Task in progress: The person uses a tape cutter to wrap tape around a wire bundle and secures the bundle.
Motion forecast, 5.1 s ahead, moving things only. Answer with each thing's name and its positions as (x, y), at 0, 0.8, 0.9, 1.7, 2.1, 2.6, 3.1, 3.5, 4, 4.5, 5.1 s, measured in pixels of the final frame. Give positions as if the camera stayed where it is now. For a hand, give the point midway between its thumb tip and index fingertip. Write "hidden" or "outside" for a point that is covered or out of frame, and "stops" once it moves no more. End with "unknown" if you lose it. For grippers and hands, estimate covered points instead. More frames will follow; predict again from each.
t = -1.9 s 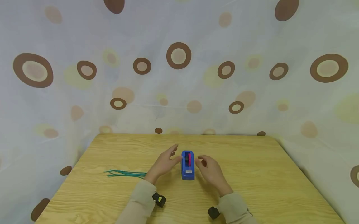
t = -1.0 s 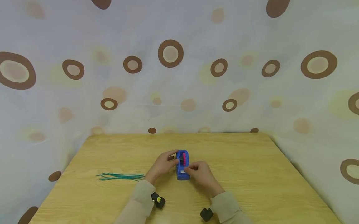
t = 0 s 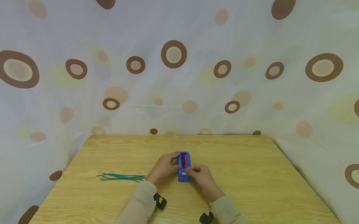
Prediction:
strip of clear tape: (186, 169) (186, 169) (186, 170) (186, 173) (187, 175) (187, 178) (187, 180) stops
right hand: (190, 167) (190, 170) (191, 171) (190, 176) (191, 180) (191, 183) (191, 187) (191, 188) stops

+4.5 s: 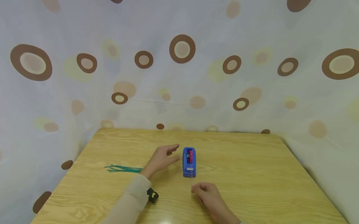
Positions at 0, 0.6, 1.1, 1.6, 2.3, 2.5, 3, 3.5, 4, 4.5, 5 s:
left hand: (184, 149) (170, 150) (162, 150) (150, 153) (138, 157) (136, 159) (134, 162) (133, 164) (133, 165) (133, 168) (132, 169)

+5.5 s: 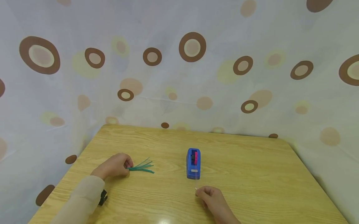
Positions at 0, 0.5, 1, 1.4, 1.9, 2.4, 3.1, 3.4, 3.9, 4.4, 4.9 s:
bundle of green wires: (131, 169) (130, 169) (130, 169) (130, 166) (131, 163) (131, 161) (134, 163) (135, 162) (143, 165) (154, 169) (158, 172)
left hand: (135, 168) (135, 168) (135, 169) (137, 165) (136, 166) (137, 162) (139, 162) (140, 160) (148, 163) (158, 167) (163, 170)

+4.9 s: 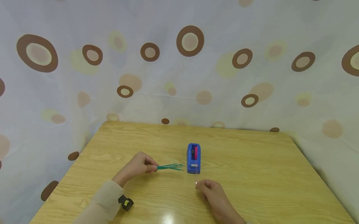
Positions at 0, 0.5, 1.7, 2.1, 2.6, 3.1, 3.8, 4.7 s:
bundle of green wires: (158, 167) (161, 172) (171, 175) (169, 174) (174, 175) (179, 175) (186, 176) (192, 178)
left hand: (163, 165) (165, 169) (175, 172) (173, 172) (177, 173) (182, 172) (188, 173) (193, 176)

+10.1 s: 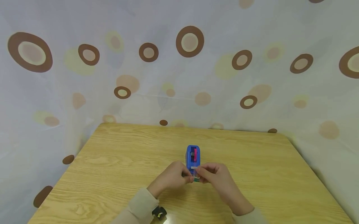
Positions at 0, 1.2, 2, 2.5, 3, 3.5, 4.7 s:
strip of clear tape: (195, 173) (195, 171) (196, 177) stops
right hand: (199, 167) (201, 162) (201, 172) (199, 179) stops

